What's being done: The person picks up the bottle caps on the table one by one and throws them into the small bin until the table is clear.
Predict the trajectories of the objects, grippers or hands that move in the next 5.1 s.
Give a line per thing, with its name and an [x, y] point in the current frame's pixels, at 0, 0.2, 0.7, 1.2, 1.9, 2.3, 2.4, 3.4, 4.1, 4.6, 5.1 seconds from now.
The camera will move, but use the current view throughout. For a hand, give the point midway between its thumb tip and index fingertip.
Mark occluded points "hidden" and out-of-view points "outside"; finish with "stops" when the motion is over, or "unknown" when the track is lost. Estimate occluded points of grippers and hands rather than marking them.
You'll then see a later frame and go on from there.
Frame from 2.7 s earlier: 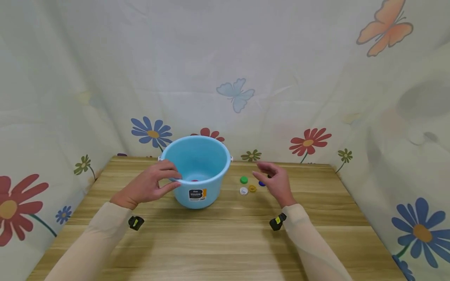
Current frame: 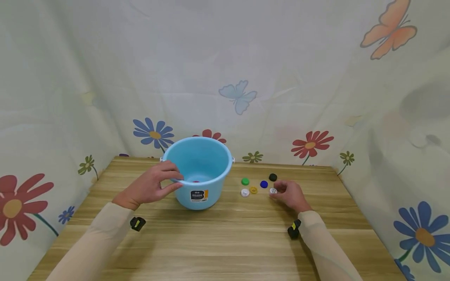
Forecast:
white bottle cap with printed top: [274, 191] [274, 191] [273, 191] [274, 191] [274, 191] [273, 190] [272, 190] [271, 185] [268, 181] [265, 177] [261, 174]
right hand: [266, 189] [267, 189] [267, 189] [267, 189] [267, 189] [266, 188] [266, 188] [265, 183] [262, 179] [259, 177] [255, 173]

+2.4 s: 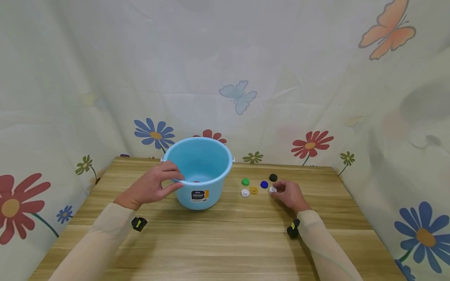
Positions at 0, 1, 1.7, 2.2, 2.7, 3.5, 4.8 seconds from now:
white bottle cap with printed top: [273, 190] [272, 185] [269, 181] [265, 177] [261, 174] [259, 164] [250, 157]
right hand: [266, 188] [265, 183] [262, 179] [259, 177] [255, 173] [253, 164] [245, 156]

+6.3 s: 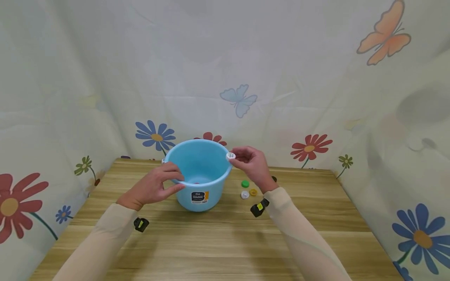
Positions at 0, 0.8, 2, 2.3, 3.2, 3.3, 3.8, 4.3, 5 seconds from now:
white bottle cap with printed top: [231, 156] [222, 153] [217, 151] [216, 151] [206, 180] hidden hidden hidden hidden
right hand: [227, 155] [218, 152] [213, 150] [212, 150] [216, 148] [217, 148] [227, 150] [236, 158] [244, 168]

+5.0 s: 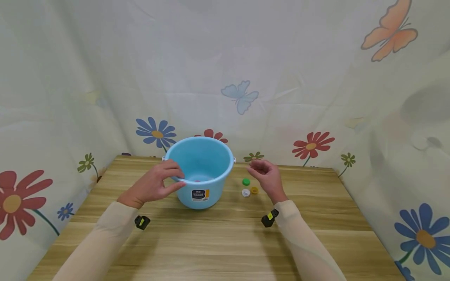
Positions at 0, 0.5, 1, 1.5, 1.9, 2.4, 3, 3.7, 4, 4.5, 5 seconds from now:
right hand: [245, 165] [250, 170] [252, 175] [251, 179] [251, 181] [251, 183] [250, 186] stops

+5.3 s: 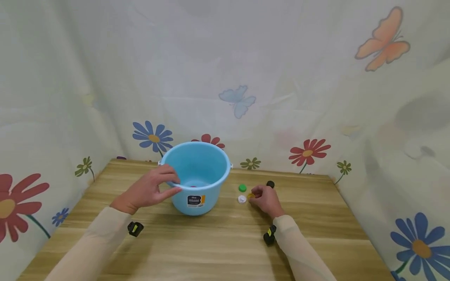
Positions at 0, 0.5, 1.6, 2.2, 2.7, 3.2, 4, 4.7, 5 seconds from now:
yellow bottle cap: [251, 196] [251, 192] [250, 173] [245, 168] [237, 166] [227, 164] [218, 160] [214, 157] [213, 156]
right hand: [246, 194] [245, 190] [245, 173] [240, 168] [232, 165] [223, 163] [214, 160] [210, 156] [209, 156]

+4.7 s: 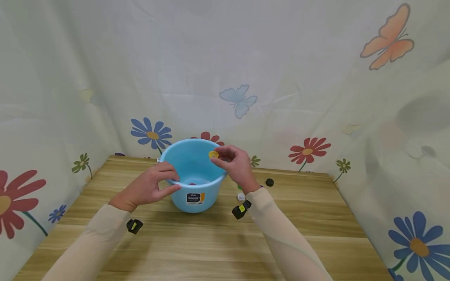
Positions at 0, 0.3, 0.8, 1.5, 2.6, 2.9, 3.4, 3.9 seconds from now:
right hand: [210, 154] [209, 154] [207, 151] [210, 150] [233, 164] [236, 170] [239, 178] [238, 185]

